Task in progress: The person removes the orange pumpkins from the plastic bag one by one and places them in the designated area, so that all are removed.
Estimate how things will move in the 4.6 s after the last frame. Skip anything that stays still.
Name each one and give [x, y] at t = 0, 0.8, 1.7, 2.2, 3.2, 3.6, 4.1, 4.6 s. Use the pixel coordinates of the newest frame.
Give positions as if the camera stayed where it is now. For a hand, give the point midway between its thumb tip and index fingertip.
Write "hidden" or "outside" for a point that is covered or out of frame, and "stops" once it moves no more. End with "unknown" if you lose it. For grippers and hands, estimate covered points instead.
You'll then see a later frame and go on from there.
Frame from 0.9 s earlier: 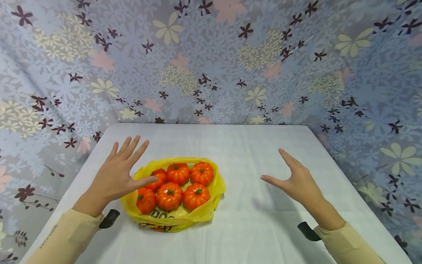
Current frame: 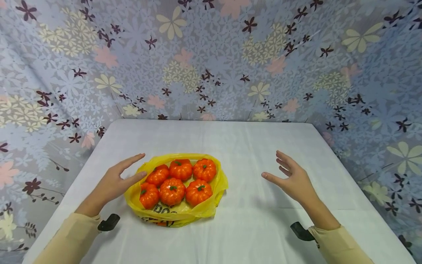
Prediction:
small orange pumpkin: [198, 193] [198, 193] [198, 193] [198, 193] [198, 193] [198, 193] [198, 192] [198, 184]
left hand: [152, 163] [150, 172] stops
right hand: [274, 161] [260, 170] [231, 177] [220, 180] [205, 186] [202, 190] [201, 191] [204, 182]

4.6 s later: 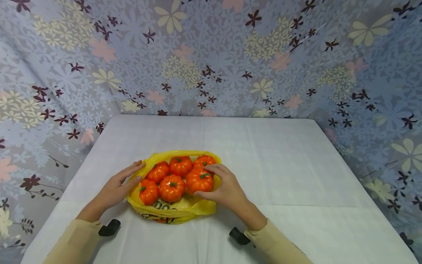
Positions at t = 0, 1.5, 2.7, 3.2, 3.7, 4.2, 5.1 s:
small orange pumpkin: [199, 182] [264, 162] [295, 165] [302, 167] stops
right hand: [205, 180] [268, 160] [300, 162] [308, 164] [311, 164] [311, 164] [300, 151]

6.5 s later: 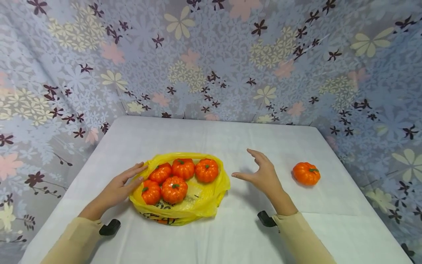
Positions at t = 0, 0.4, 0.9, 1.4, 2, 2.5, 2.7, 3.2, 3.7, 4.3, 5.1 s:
small orange pumpkin: [206, 171] [206, 171] [206, 171] [206, 171] [206, 171] [206, 171] [206, 170] [206, 172] [207, 170] [221, 159] [254, 161]
right hand: [244, 162] [232, 166] [222, 168] [217, 167] [214, 168] [211, 168] [210, 168] [208, 170] [209, 168] [223, 158] [256, 159]

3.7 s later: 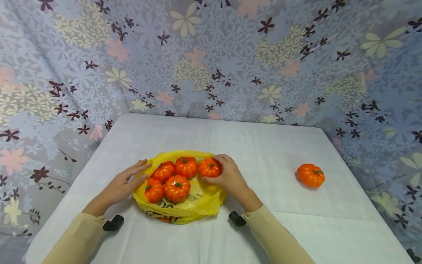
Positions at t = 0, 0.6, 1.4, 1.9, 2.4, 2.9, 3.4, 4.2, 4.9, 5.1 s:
small orange pumpkin: [210, 169] [224, 159] [258, 162] [280, 169] [284, 172] [285, 172] [285, 171] [289, 176] stops
right hand: [213, 168] [227, 158] [260, 160] [282, 166] [286, 169] [287, 170] [287, 169] [278, 161] [262, 166] [257, 168]

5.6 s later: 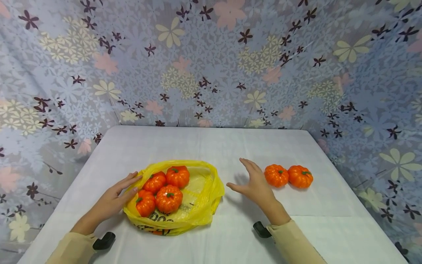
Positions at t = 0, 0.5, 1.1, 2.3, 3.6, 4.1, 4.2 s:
right hand: [238, 171] [232, 172] [216, 177] [188, 187] [173, 198] stops

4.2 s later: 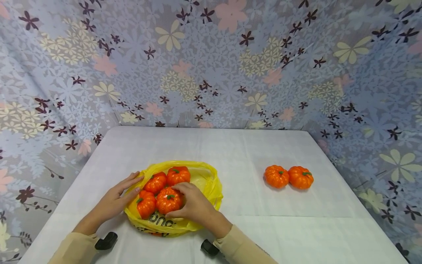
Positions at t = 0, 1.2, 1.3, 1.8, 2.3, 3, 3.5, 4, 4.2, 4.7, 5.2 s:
small orange pumpkin: [169, 201] [186, 179] [189, 178] [210, 167] [231, 164] [245, 170] [247, 172] stops
right hand: [174, 200] [191, 181] [194, 178] [216, 167] [236, 163] [250, 170] [251, 173] [253, 171] [252, 164] [246, 160] [229, 164]

